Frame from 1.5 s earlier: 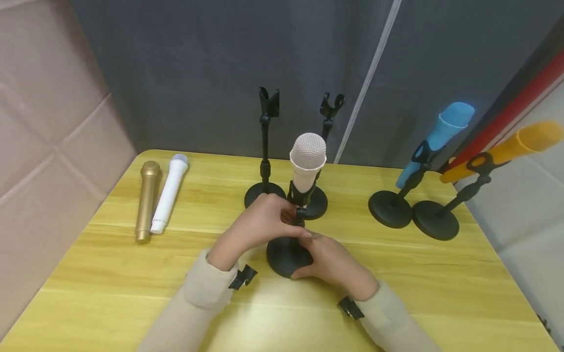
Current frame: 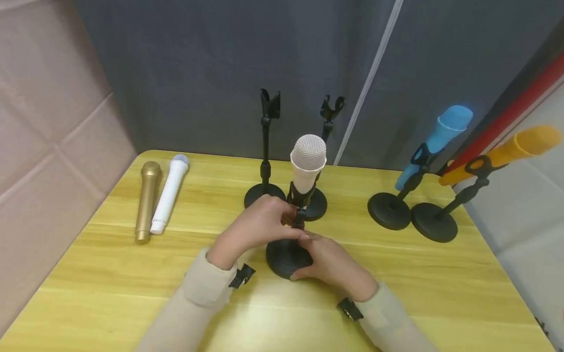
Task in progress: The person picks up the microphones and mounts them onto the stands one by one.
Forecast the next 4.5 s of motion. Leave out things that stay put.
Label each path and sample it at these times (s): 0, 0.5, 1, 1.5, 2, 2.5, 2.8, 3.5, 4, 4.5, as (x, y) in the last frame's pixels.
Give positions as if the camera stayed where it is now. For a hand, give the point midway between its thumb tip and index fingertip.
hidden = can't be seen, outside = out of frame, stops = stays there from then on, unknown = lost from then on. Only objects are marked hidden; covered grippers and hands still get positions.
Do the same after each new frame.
beige microphone: (307, 169) (307, 169) (307, 169) (307, 169) (307, 169) (307, 169) (307, 169) (307, 169) (338, 174) (367, 167)
black microphone stand: (298, 230) (297, 229) (297, 229) (297, 229) (297, 229) (296, 231) (296, 231) (297, 231) (319, 235) (343, 224)
left hand: (301, 237) (299, 237) (301, 236) (302, 236) (302, 236) (293, 245) (285, 264) (284, 267) (303, 269) (325, 256)
right hand: (292, 259) (292, 259) (292, 259) (291, 259) (291, 258) (289, 258) (290, 261) (292, 263) (311, 267) (331, 262)

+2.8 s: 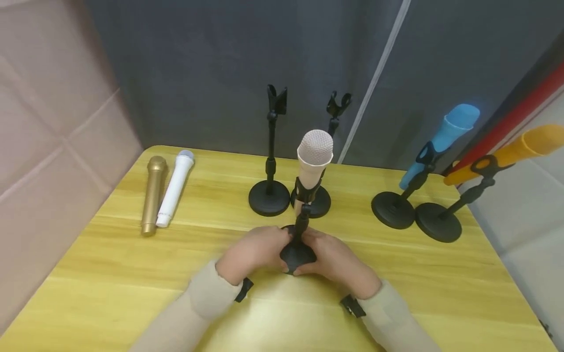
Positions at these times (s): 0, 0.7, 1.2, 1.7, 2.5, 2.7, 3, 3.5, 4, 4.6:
beige microphone: (312, 164) (313, 165) (343, 171) (371, 164) (391, 138) (393, 133) (391, 126) stops
black microphone stand: (300, 227) (300, 227) (322, 232) (346, 222) (366, 194) (368, 187) (366, 181) (365, 177) stops
left hand: (289, 260) (287, 263) (307, 265) (328, 253) (352, 228) (352, 222) (352, 215) (349, 209) (346, 239) (272, 212)
right hand: (294, 257) (295, 259) (314, 263) (334, 259) (355, 234) (356, 226) (357, 219) (354, 211) (354, 208) (358, 200)

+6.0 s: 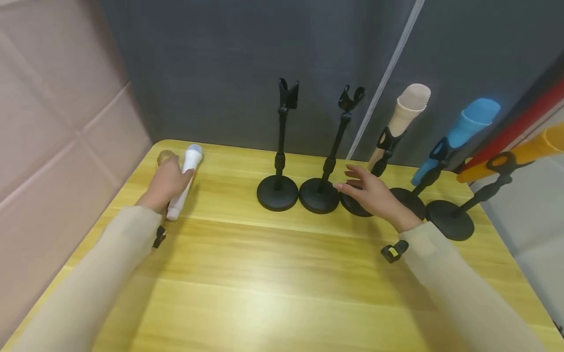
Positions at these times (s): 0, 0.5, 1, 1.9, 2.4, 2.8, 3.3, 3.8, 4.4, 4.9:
white microphone: (185, 181) (186, 181) (191, 180) (191, 178) (205, 157) (238, 138) (289, 124) (326, 108) (350, 104) (347, 108)
black microphone stand: (331, 158) (331, 158) (331, 159) (333, 164) (334, 175) (333, 185) (326, 197) (323, 202) stops
left hand: (179, 162) (184, 178) (192, 182) (192, 177) (203, 157) (237, 141) (292, 133) (331, 117) (362, 125) (363, 127)
right hand: (341, 173) (331, 162) (322, 156) (322, 167) (322, 182) (319, 191) (312, 205) stops

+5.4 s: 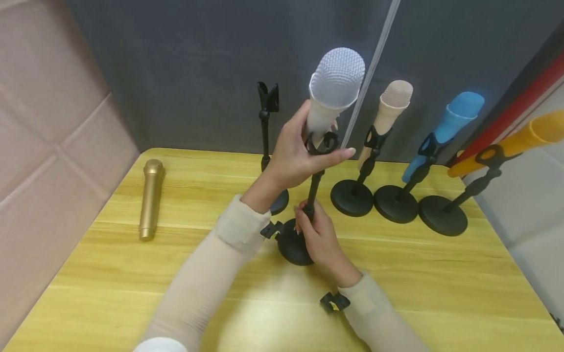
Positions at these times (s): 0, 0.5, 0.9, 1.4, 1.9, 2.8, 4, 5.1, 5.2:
white microphone: (323, 112) (325, 133) (323, 122) stops
left hand: (342, 131) (343, 138) (342, 142) (336, 140) (288, 150) (316, 215) (316, 218) (320, 216) (320, 215)
right hand: (296, 212) (296, 211) (295, 212) (295, 212) (294, 219) (297, 245) stops

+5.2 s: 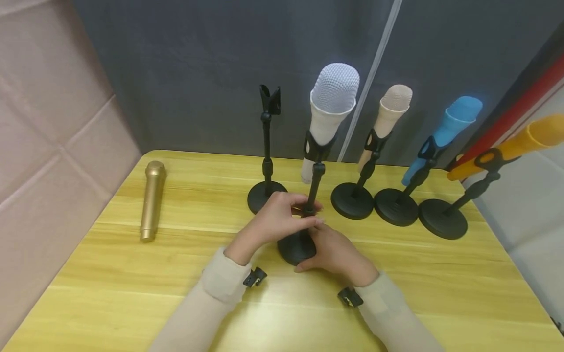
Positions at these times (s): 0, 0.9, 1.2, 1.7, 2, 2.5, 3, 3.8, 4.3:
white microphone: (325, 122) (325, 122) (325, 122) (325, 122) (325, 122) (325, 122) (325, 122) (325, 122) (322, 134)

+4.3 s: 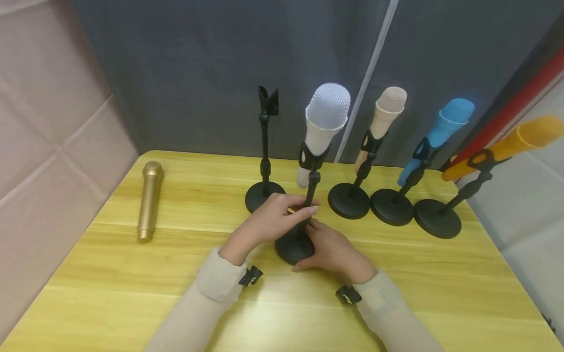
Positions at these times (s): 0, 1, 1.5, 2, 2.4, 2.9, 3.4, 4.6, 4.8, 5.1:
white microphone: (319, 135) (313, 168) stops
black microphone stand: (307, 208) (304, 219) stops
left hand: (318, 210) (312, 213) (313, 215) (311, 214) (313, 214) (314, 214) (310, 219) (314, 218) (309, 227) (301, 242)

